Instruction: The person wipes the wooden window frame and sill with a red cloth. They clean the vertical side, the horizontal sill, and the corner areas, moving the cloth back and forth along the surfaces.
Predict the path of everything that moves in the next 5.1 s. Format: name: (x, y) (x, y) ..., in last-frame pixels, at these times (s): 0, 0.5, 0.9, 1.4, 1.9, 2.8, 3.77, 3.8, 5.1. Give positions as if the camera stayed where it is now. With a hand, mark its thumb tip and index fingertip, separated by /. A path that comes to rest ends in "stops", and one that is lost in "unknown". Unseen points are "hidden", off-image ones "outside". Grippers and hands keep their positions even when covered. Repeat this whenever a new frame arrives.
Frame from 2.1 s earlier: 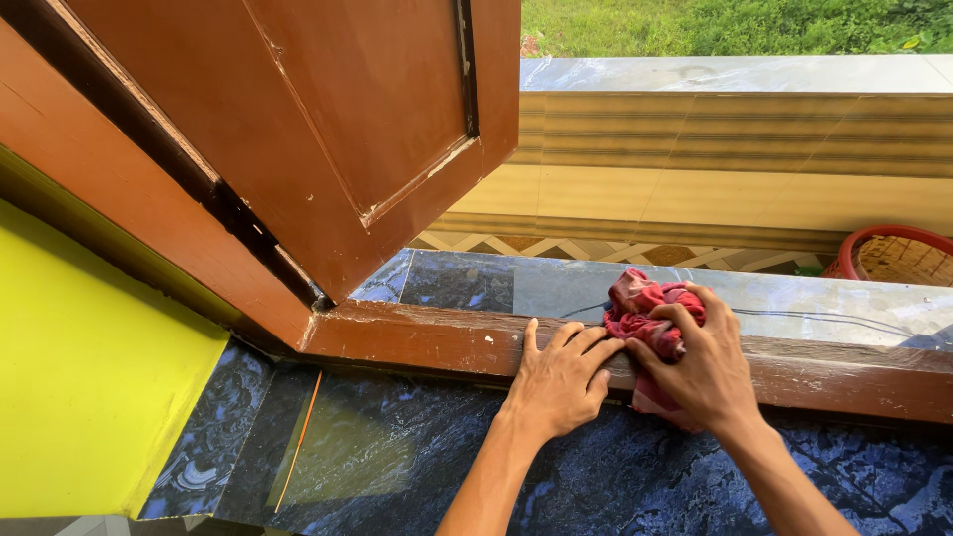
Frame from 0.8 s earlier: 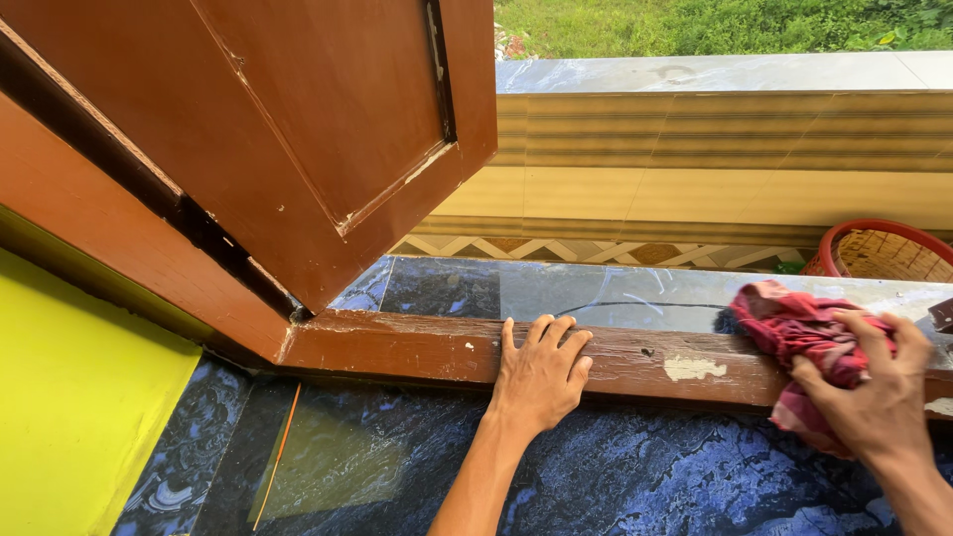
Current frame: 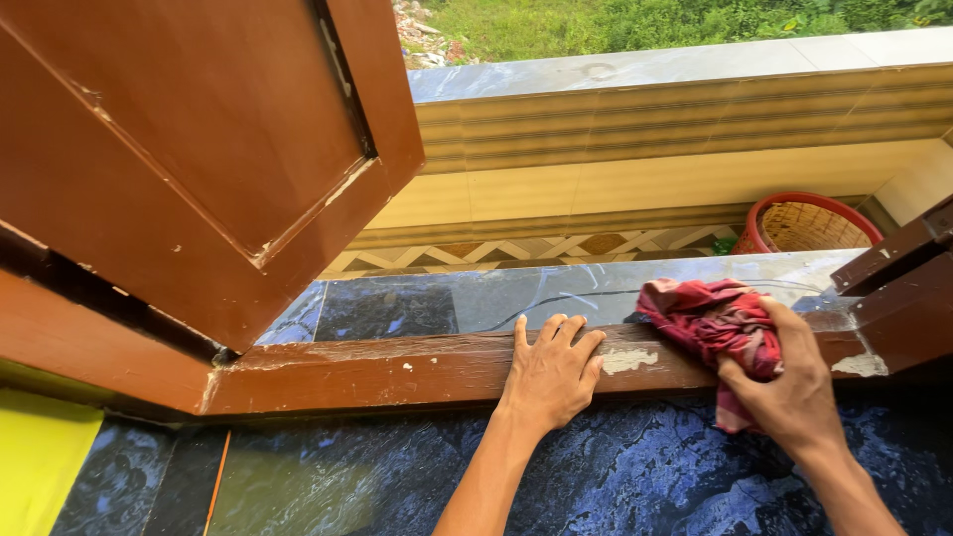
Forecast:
red cloth: (715, 331) (769, 327) (774, 334) (785, 317) (813, 314) (813, 320) (751, 314) (745, 314) (794, 310)
left hand: (599, 363)/(598, 335) (657, 355)/(655, 327) (686, 355)/(689, 326) (705, 347)/(707, 319) (707, 349)/(706, 323) (700, 341)/(699, 316) (692, 333)/(699, 298) (692, 333)/(699, 297) (685, 328)/(695, 291)
right hand: (722, 366)/(768, 296) (776, 366)/(826, 302) (794, 382)/(833, 309) (796, 354)/(845, 292) (829, 350)/(881, 291) (831, 356)/(877, 300) (780, 351)/(790, 290) (772, 352)/(780, 292) (839, 344)/(848, 289)

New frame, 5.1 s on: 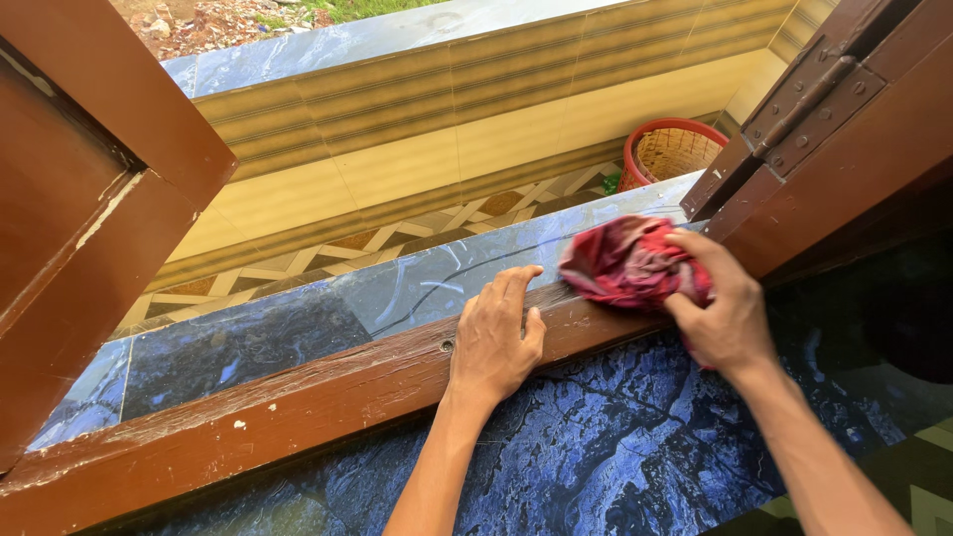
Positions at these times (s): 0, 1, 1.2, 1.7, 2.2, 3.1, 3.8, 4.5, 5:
red cloth: (633, 265) (625, 265) (623, 264) (565, 280) (641, 260) (628, 262) (566, 276) (559, 284) (502, 283)
left hand: (533, 312)/(534, 270) (545, 311)/(543, 263) (542, 310)/(539, 261) (538, 302)/(526, 250) (613, 290)/(609, 244) (602, 288)/(589, 247) (533, 302)/(515, 238) (515, 301)/(512, 254) (475, 326)/(457, 277)
right hand: (676, 291)/(674, 234) (680, 286)/(662, 235) (675, 274)/(647, 227) (598, 286)/(561, 247) (687, 247)/(641, 214) (678, 241)/(630, 217) (610, 264)/(562, 237) (585, 264)/(556, 241) (518, 301)/(517, 250)

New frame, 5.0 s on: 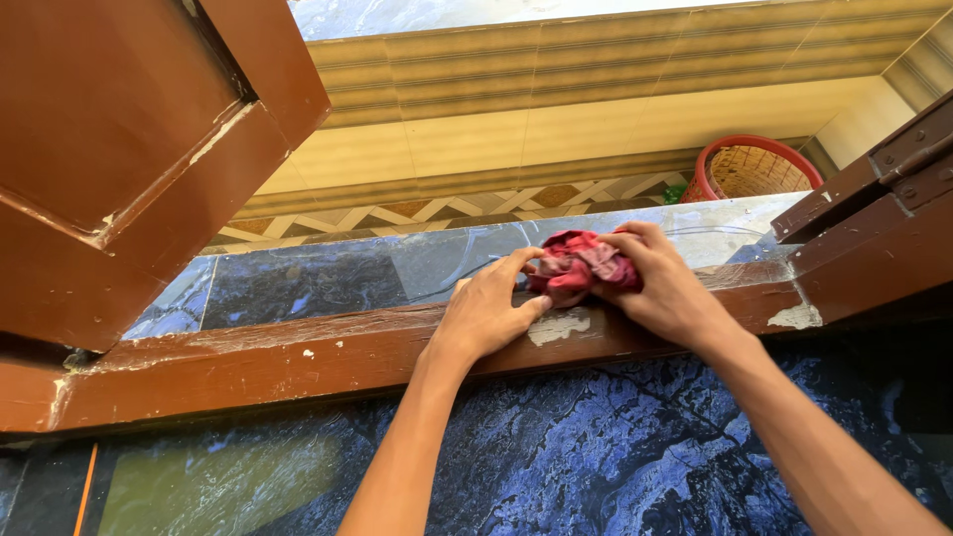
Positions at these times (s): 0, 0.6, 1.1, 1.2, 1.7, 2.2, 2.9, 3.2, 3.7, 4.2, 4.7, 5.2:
red cloth: (581, 268) (538, 275) (588, 269) (593, 269) (495, 291) (543, 281) (443, 295) (495, 292) (407, 303) (460, 293) (364, 306) (436, 303)
left hand: (547, 305)/(535, 253) (506, 308)/(502, 275) (463, 304)/(464, 287) (456, 306)/(457, 290) (428, 317)/(428, 307) (410, 324)/(411, 312) (315, 324)/(320, 318) (276, 332)/(280, 323) (255, 332)/(258, 321) (248, 341)/(255, 320) (239, 347)/(247, 327) (171, 366)/(181, 359)
right hand: (593, 288)/(600, 237) (554, 295)/(556, 247) (614, 281)/(608, 236) (627, 284)/(613, 237) (529, 306)/(510, 256) (581, 295)/(560, 250) (478, 311)/(462, 261) (524, 304)/(512, 256) (438, 312)/(420, 265) (495, 304)/(478, 256) (393, 317)/(385, 269) (457, 311)/(455, 270)

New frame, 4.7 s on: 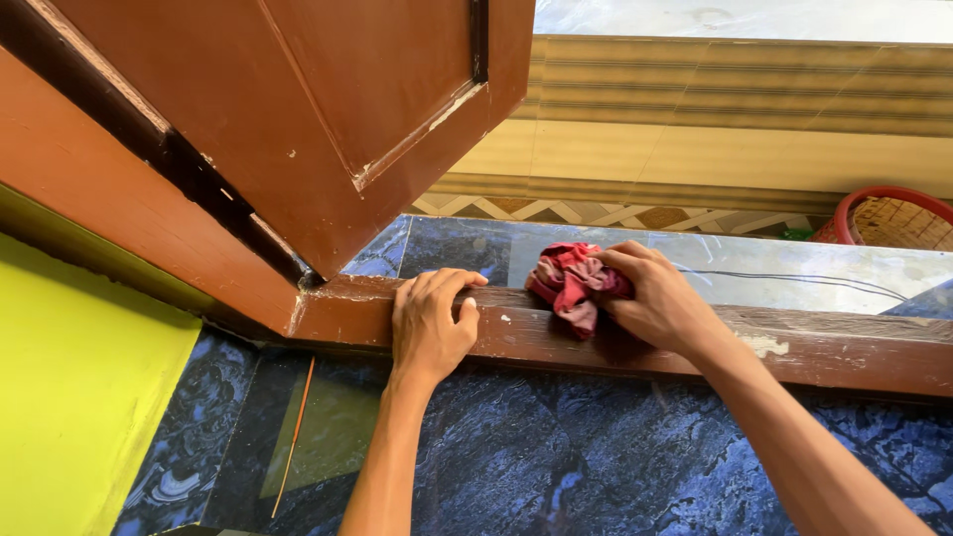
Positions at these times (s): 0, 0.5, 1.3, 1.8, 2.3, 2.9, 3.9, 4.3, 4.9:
red cloth: (575, 284) (637, 294) (545, 286) (511, 285) (478, 285) (436, 280) (419, 300) (398, 319) (386, 350)
left hand: (471, 299)/(479, 283) (421, 304)/(425, 299) (404, 307)/(403, 301) (403, 308)/(403, 301) (402, 312)/(402, 303) (382, 314)/(377, 266) (315, 340)/(317, 280) (311, 347)/(320, 280) (274, 383)/(286, 324)
right hand: (607, 299)/(598, 253) (665, 305)/(661, 266) (563, 301)/(563, 261) (526, 295)/(524, 258) (495, 301)/(494, 258) (455, 287)/(446, 245) (456, 322)/(425, 275) (433, 350)/(398, 311) (430, 388)/(371, 357)

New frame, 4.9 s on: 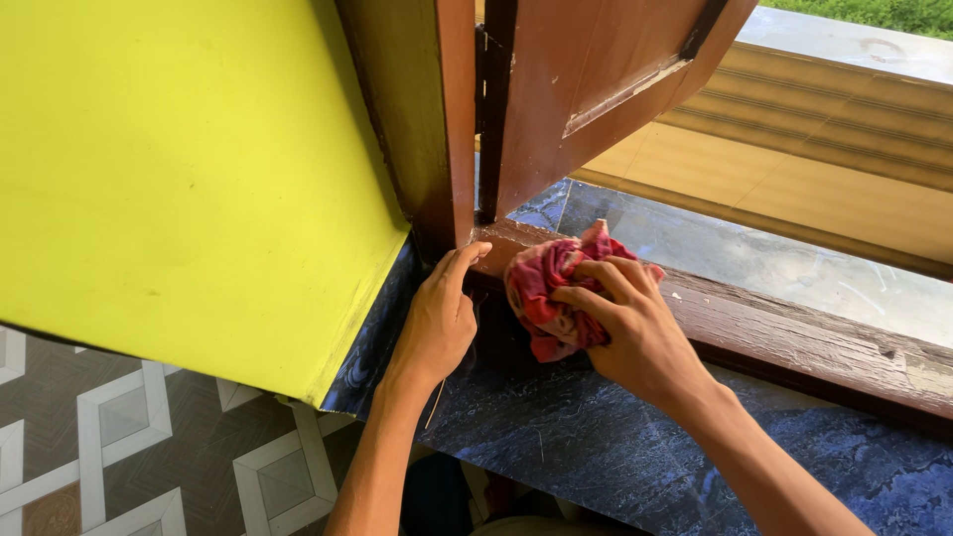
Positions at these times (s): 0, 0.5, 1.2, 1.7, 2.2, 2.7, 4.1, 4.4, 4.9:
red cloth: (566, 290) (548, 290) (511, 268) (598, 301) (578, 296) (658, 321) (689, 332) (776, 363) (713, 335)
left hand: (457, 295)/(482, 243) (433, 291)/(456, 246) (431, 294)/(453, 247) (442, 291)/(464, 254) (486, 305)/(505, 266) (493, 309)/(514, 269) (546, 316)/(566, 273) (547, 319)/(566, 277) (584, 319)/(600, 280)
right hand: (596, 338)/(557, 292) (556, 337)/(518, 305) (501, 316)/(472, 285) (607, 358)/(566, 316) (592, 348)/(547, 311) (659, 376)/(629, 325) (689, 391)/(662, 338) (770, 417)/(760, 361) (694, 383)/(685, 330)

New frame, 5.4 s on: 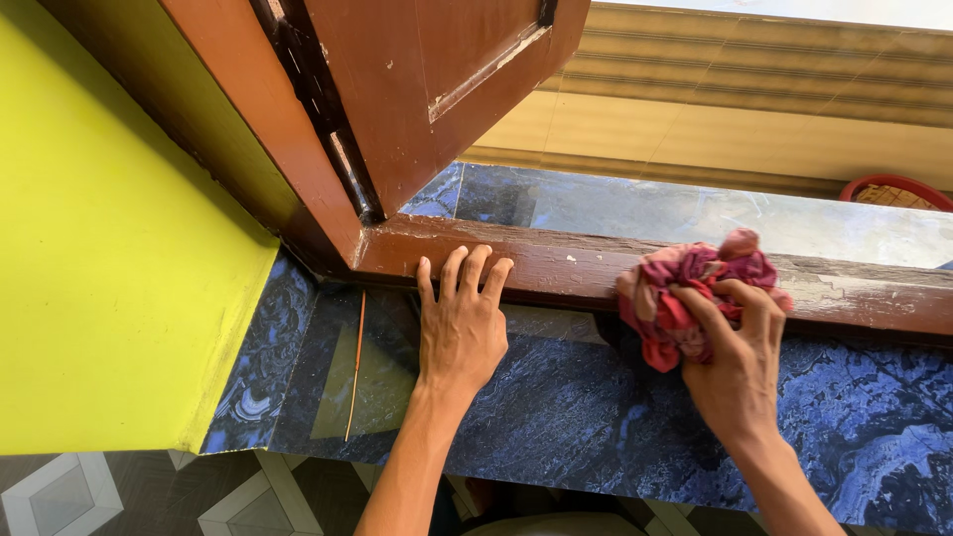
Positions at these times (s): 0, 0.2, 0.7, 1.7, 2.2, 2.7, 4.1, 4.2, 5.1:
red cloth: (692, 296) (694, 294) (649, 290) (712, 292) (754, 294) (733, 300) (846, 304) (845, 304) (870, 301)
left hand: (495, 303)/(505, 261) (499, 303)/(507, 261) (511, 300)/(510, 260) (582, 306)/(573, 263) (584, 304)/(578, 262) (614, 312)/(622, 270) (666, 319)/(689, 270) (674, 318)/(697, 268) (743, 309)/(731, 271)
right hand: (686, 343)/(681, 290) (674, 338)/(674, 283) (644, 342)/(634, 287) (701, 338)/(711, 279) (710, 331)/(743, 282) (728, 345)/(730, 293) (786, 345)/(828, 307) (779, 346)/(818, 307) (814, 346)/(876, 302)

